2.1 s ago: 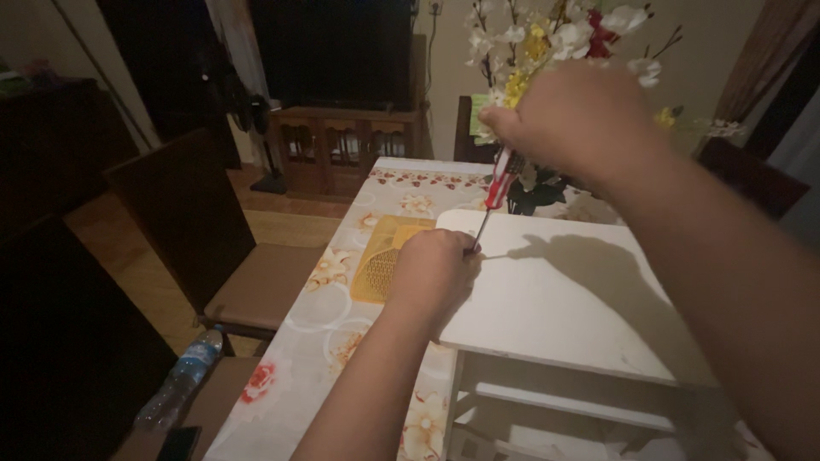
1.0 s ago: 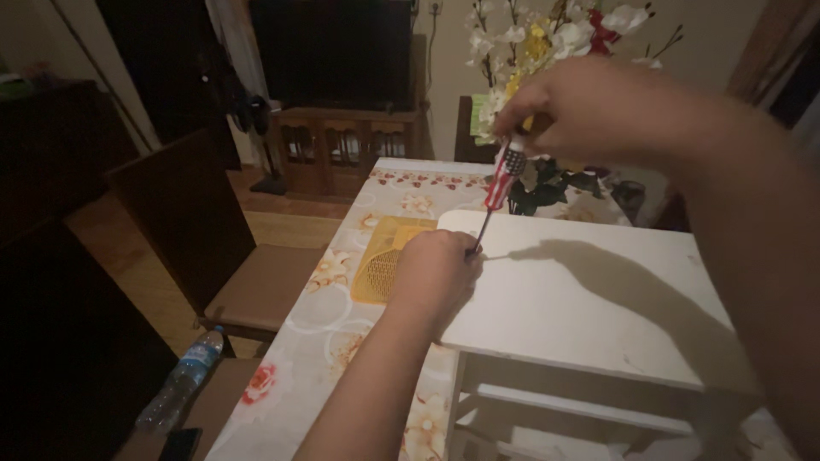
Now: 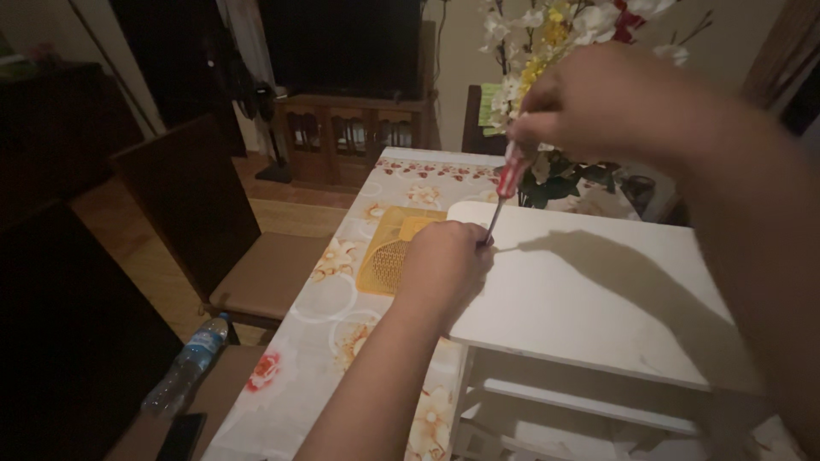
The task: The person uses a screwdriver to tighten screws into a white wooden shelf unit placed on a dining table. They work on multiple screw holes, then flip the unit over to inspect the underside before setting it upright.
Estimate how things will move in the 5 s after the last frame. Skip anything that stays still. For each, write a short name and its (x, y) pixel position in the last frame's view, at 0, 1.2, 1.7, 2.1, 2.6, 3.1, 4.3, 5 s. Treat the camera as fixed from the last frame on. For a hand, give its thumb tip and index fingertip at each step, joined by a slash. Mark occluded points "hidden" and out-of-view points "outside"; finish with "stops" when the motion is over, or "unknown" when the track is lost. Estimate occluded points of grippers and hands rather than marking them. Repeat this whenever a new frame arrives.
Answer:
right hand: (526, 134)/(535, 131) (507, 117)/(569, 144) (517, 132)/(565, 130) (502, 172)/(505, 114) (517, 124)/(585, 142) (544, 161)/(525, 125) (519, 110)/(562, 154) (519, 132)/(552, 139)

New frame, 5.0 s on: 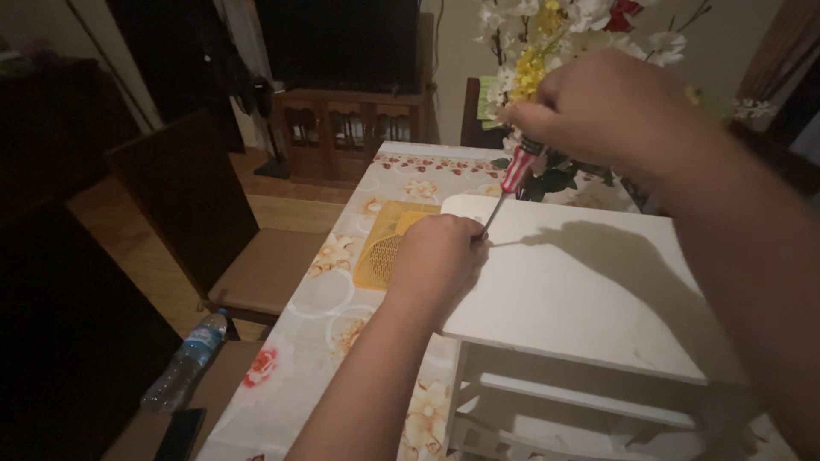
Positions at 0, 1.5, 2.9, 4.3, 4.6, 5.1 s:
screwdriver with stars-and-stripes handle: (514, 175) (505, 215) outside outside outside outside
left hand: (485, 241)/(481, 241) (440, 199)/(434, 188) outside (757, 244)/(733, 234) (719, 258)/(701, 255) (709, 264)/(692, 262)
right hand: (519, 119)/(553, 126) (522, 237)/(549, 219) outside outside outside outside

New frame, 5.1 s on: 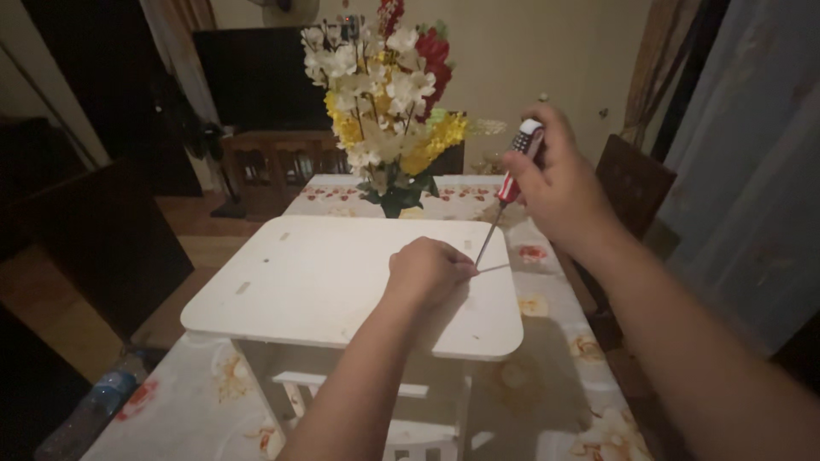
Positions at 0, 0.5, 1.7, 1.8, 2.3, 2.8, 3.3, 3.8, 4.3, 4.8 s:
screwdriver with stars-and-stripes handle: (509, 188) (504, 187) (481, 192) (480, 189) (490, 190) (490, 190) (487, 199) (498, 196) (497, 192) (490, 199)
right hand: (511, 163)/(525, 125) (504, 162)/(521, 122) (484, 165)/(474, 136) (481, 161)/(476, 135) (468, 146)/(491, 122) (485, 148)/(503, 134) (510, 174)/(479, 153) (484, 158)/(498, 137) (483, 141)/(534, 133) (504, 171)/(493, 152)

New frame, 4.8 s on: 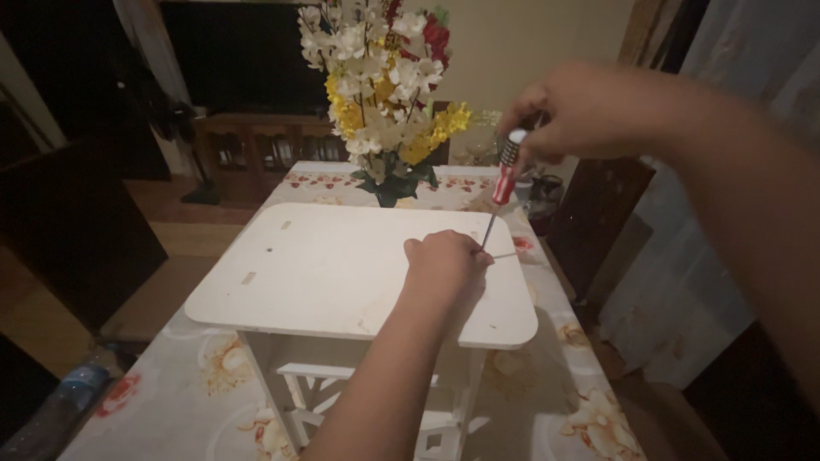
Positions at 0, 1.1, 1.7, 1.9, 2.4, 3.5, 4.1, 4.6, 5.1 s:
right hand: (522, 160)/(507, 139) (499, 124)/(554, 149) (500, 134)/(542, 140) (503, 131)/(545, 139) (504, 131)/(547, 134) (509, 140)/(538, 129) (478, 122)/(536, 146) (492, 144)/(528, 135) (497, 167)/(487, 126)

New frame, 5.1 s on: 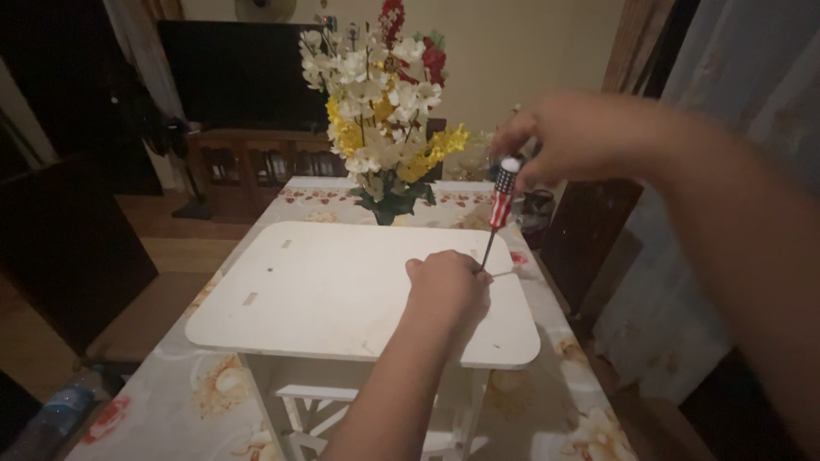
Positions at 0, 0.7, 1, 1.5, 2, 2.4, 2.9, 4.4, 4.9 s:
right hand: (498, 189)/(488, 148) (510, 200)/(496, 167) (500, 181)/(517, 166) (529, 191)/(512, 169) (495, 155)/(533, 167) (498, 204)/(483, 174) (473, 180)/(490, 133) (505, 154)/(563, 164) (521, 166)/(551, 158)

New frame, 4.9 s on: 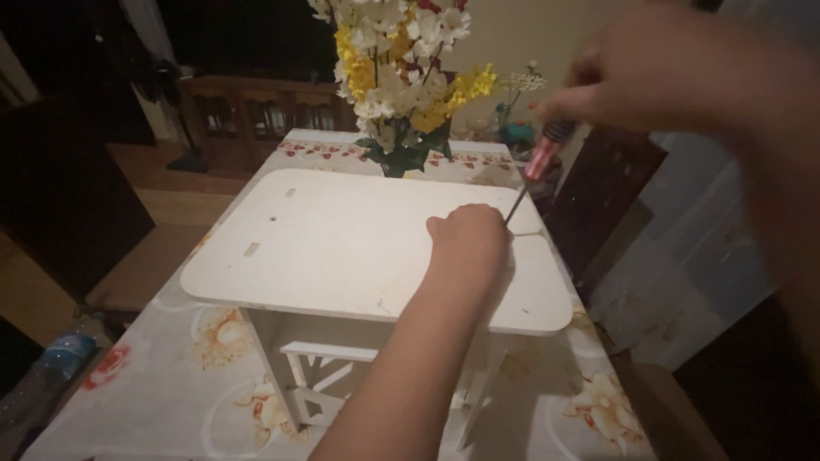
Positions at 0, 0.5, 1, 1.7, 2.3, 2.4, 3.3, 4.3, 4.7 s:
screwdriver with stars-and-stripes handle: (539, 160) (547, 177) (549, 160) (543, 158) (540, 154) (545, 150) (533, 159) (520, 168) (513, 164)
right hand: (563, 111)/(596, 105) (559, 154)/(548, 106) (543, 83)/(606, 105) (546, 71)/(613, 108) (563, 92)/(599, 98) (545, 75)/(591, 87) (520, 96)/(563, 119) (494, 135)/(506, 101) (493, 114)/(523, 116)

